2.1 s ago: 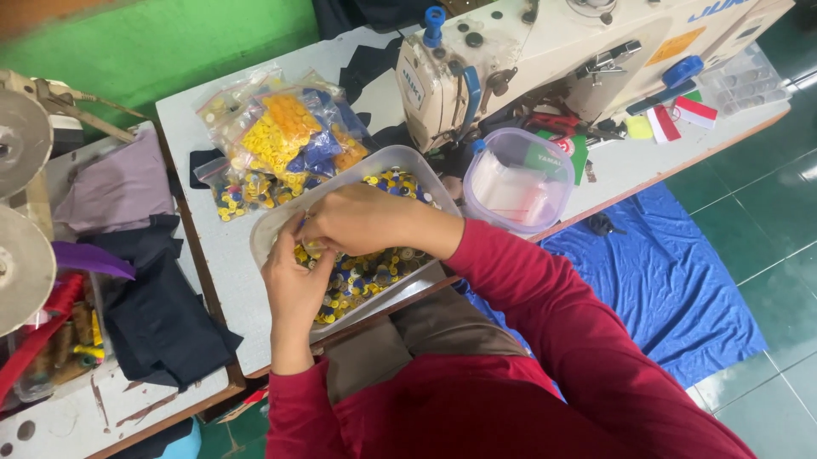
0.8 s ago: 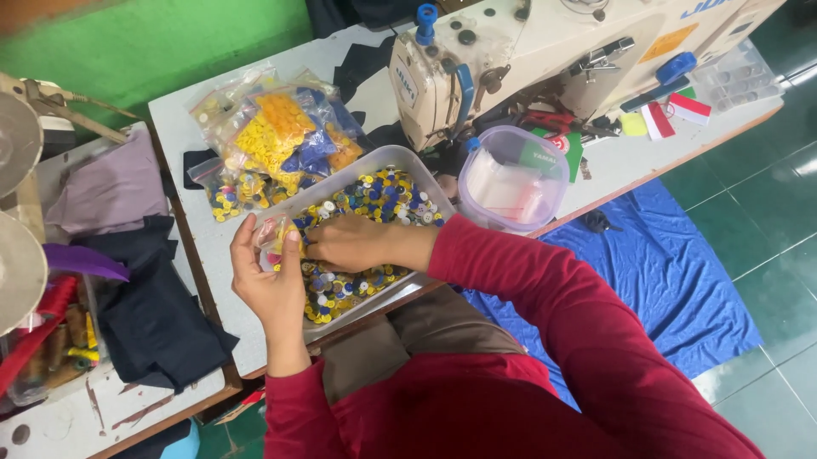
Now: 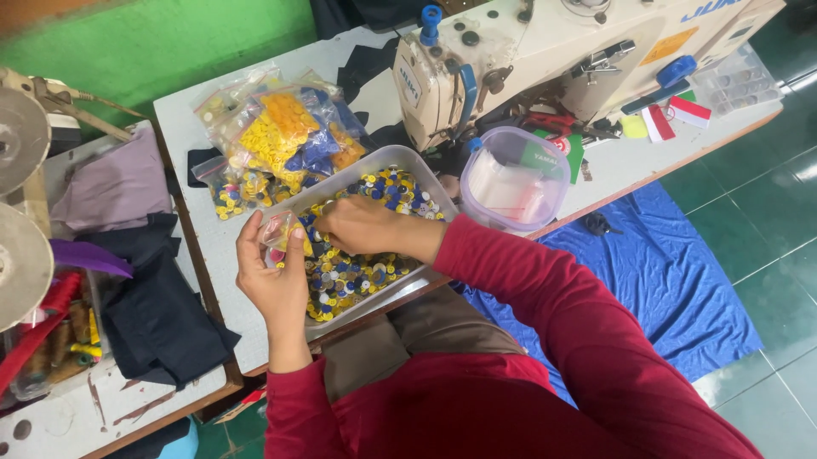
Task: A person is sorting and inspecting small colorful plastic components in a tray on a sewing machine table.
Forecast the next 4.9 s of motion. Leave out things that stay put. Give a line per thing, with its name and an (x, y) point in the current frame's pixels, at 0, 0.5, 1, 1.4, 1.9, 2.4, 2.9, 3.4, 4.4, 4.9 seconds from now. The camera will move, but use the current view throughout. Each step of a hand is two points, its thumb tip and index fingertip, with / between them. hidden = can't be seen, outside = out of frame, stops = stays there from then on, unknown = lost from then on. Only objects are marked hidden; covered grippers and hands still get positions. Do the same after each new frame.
small clear plastic bag of buttons: (282, 237) (280, 238) (283, 237) (305, 236) (305, 240) (306, 240) (306, 242) (301, 236) (273, 238) (283, 235)
left hand: (299, 229)/(257, 212) (300, 229)/(256, 212) (301, 229)/(257, 213) (323, 236)/(288, 211) (327, 240)/(292, 212) (326, 240)/(292, 212) (327, 241)/(293, 212) (322, 238)/(287, 213) (294, 230)/(247, 215) (303, 229)/(263, 211)
right hand: (333, 231)/(330, 234) (337, 245)/(335, 253) (330, 230)/(327, 235) (302, 217)/(297, 214) (307, 230)/(303, 225) (305, 225)/(301, 219) (307, 229)/(309, 228) (306, 200)/(297, 199) (337, 248)/(335, 252) (304, 202)/(305, 203)

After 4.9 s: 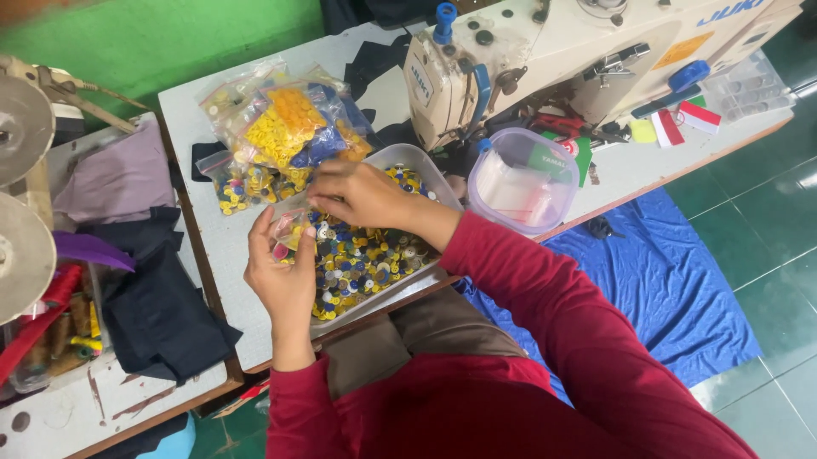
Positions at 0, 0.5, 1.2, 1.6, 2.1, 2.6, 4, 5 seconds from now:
small clear plastic bag of buttons: (288, 232) (293, 228) (290, 234) (290, 232) (291, 232) (290, 232) (301, 233) (314, 233)
left hand: (309, 227)/(269, 208) (313, 228)/(275, 205) (308, 226)/(266, 207) (310, 227)/(269, 207) (307, 228)/(268, 208) (309, 226)/(269, 208) (322, 231)/(282, 205) (334, 235)/(301, 205)
right hand: (311, 200)/(311, 200) (310, 203)/(312, 202) (351, 255)/(351, 255) (354, 257)/(354, 256) (361, 220)/(360, 226) (353, 238)/(356, 237) (355, 228)/(358, 230) (356, 223)/(352, 224)

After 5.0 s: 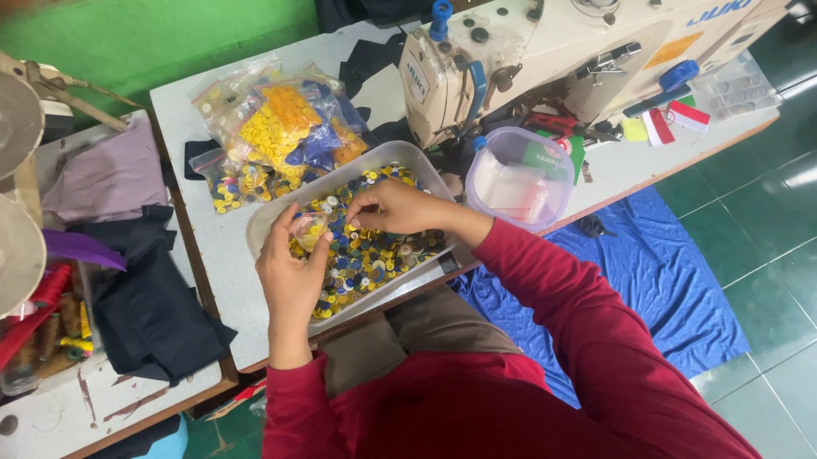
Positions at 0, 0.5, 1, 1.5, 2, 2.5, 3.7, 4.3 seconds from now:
right hand: (350, 221)/(347, 222) (337, 194)/(332, 193) (382, 212)/(381, 211) (354, 205)/(347, 204) (320, 219)/(308, 219) (378, 211)/(369, 220) (371, 212)/(372, 212) (316, 210)/(314, 208)

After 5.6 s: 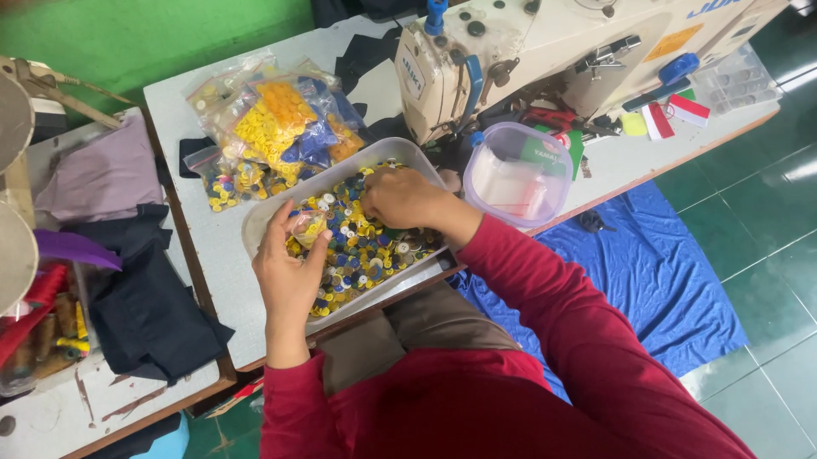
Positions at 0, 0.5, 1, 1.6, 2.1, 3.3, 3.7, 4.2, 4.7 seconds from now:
right hand: (373, 211)/(376, 215) (381, 214)/(375, 215) (384, 205)/(381, 204) (378, 206)/(378, 199) (358, 203)/(356, 204) (364, 215)/(360, 218) (363, 214)/(356, 214) (359, 212)/(352, 216) (364, 220)/(360, 222)

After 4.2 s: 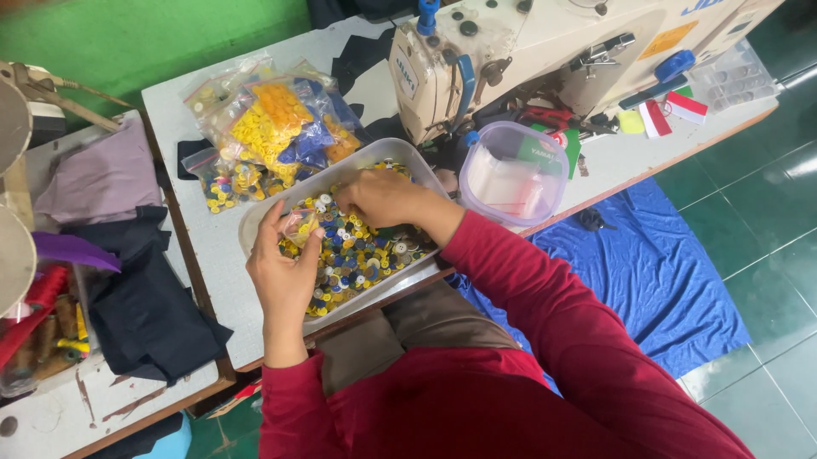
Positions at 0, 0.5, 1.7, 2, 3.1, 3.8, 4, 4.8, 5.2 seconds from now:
left hand: (319, 233)/(280, 203) (319, 232)/(282, 203) (332, 237)/(297, 204) (319, 231)/(280, 202) (318, 228)/(279, 201) (319, 230)/(280, 201) (319, 230)/(281, 202) stops
right hand: (356, 212)/(350, 215) (363, 220)/(358, 221) (312, 221)/(312, 215) (347, 198)/(342, 194) (344, 234)/(351, 232) (366, 222)/(364, 222) (369, 224)/(364, 222) (304, 223)/(297, 221) (370, 223)/(375, 226)

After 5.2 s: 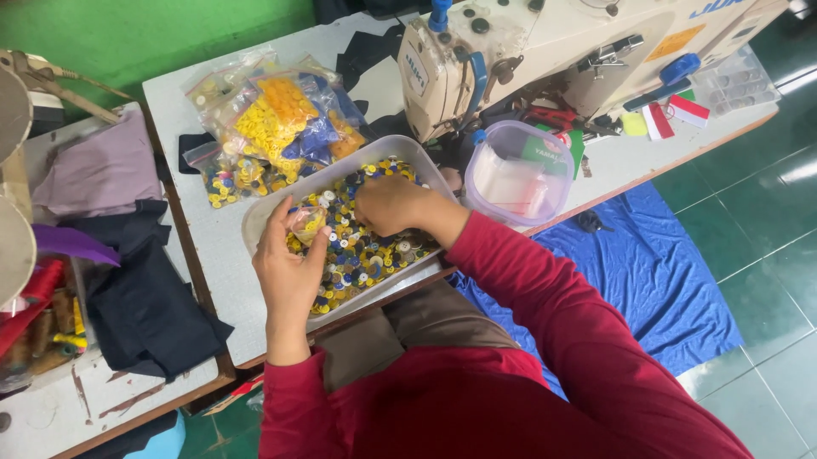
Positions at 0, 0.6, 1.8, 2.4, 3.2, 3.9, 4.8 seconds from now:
right hand: (372, 222)/(376, 225) (370, 219)/(370, 220) (353, 221)/(349, 221) (343, 212)/(337, 211) (374, 208)/(371, 214) (367, 221)/(371, 214) (367, 233)/(363, 224)

